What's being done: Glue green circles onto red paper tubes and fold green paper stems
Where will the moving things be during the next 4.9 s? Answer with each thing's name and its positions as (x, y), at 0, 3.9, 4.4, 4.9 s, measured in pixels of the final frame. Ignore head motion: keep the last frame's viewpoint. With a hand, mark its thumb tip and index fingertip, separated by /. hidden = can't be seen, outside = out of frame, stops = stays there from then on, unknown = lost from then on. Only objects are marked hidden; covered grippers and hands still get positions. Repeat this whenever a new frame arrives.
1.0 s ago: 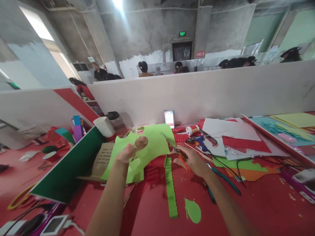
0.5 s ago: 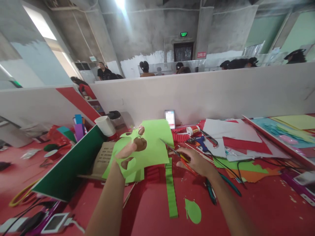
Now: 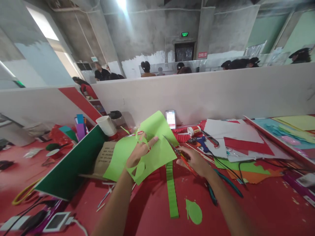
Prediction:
left hand: (159, 137)/(155, 136) (164, 142)/(157, 142) (163, 142)/(153, 142) (156, 140)/(152, 141)
right hand: (177, 162)/(174, 153) (170, 159)/(173, 157) stops

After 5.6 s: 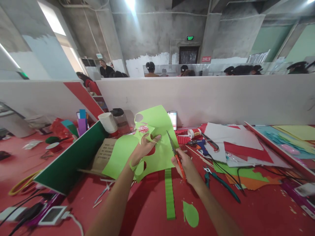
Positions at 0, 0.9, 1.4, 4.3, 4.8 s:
green paper sheet with cut-out holes: (158, 141) (161, 143) (161, 143) (165, 141) (165, 145)
left hand: (162, 137)/(155, 142) (166, 140)/(160, 145) (166, 140)/(160, 144) (167, 135)/(160, 138) unknown
right hand: (171, 159)/(173, 159) (172, 157)/(174, 157) (173, 156)/(175, 158) (174, 154)/(175, 156) (175, 154)/(175, 153)

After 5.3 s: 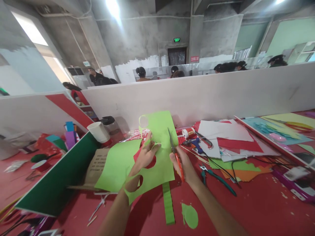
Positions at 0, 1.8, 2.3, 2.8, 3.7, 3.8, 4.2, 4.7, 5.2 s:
green paper sheet with cut-out holes: (158, 153) (157, 152) (154, 154) (152, 159) (155, 153) (155, 153) (155, 156) (156, 154) (156, 153)
orange-handled scissors: (176, 153) (174, 155) (173, 156) stops
left hand: (159, 144)/(157, 146) (150, 149)/(149, 144) (153, 151)/(144, 148) (145, 142)/(136, 151) (157, 143)/(146, 150) stops
right hand: (169, 155)/(171, 157) (169, 160)/(169, 160) (167, 161)/(169, 160) (165, 164)/(166, 161) (164, 161)/(166, 160) (164, 161)/(166, 161) (164, 161)/(166, 161) (164, 161)/(166, 160) (164, 162)/(166, 157)

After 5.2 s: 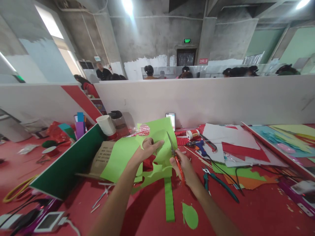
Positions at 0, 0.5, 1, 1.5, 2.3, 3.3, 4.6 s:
green paper sheet with cut-out holes: (160, 151) (163, 153) (163, 154) (164, 155) (164, 156) (168, 157) (171, 159)
orange-handled scissors: (176, 157) (177, 156) (178, 155) (178, 155) (179, 156) (180, 156) (184, 157)
left hand: (163, 142)/(151, 147) (166, 144)/(154, 150) (168, 143)/(157, 149) (168, 143)/(158, 150) (168, 145)/(155, 150) (170, 146)/(158, 152) (175, 151)/(163, 156)
right hand: (168, 160)/(170, 156) (172, 157)/(170, 156) (171, 157)/(172, 157) (172, 156)/(173, 158) (171, 158)/(172, 152) (173, 155)/(172, 151) (178, 152)/(175, 153)

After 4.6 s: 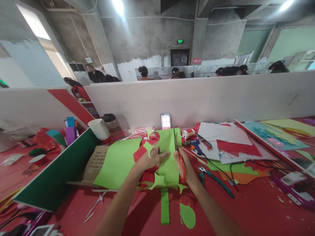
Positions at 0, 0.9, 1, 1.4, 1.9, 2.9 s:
left hand: (171, 152)/(159, 158) (171, 153)/(159, 158) (170, 153)/(158, 158) (172, 154)/(159, 161) (172, 154)/(160, 163) (173, 160)/(162, 164)

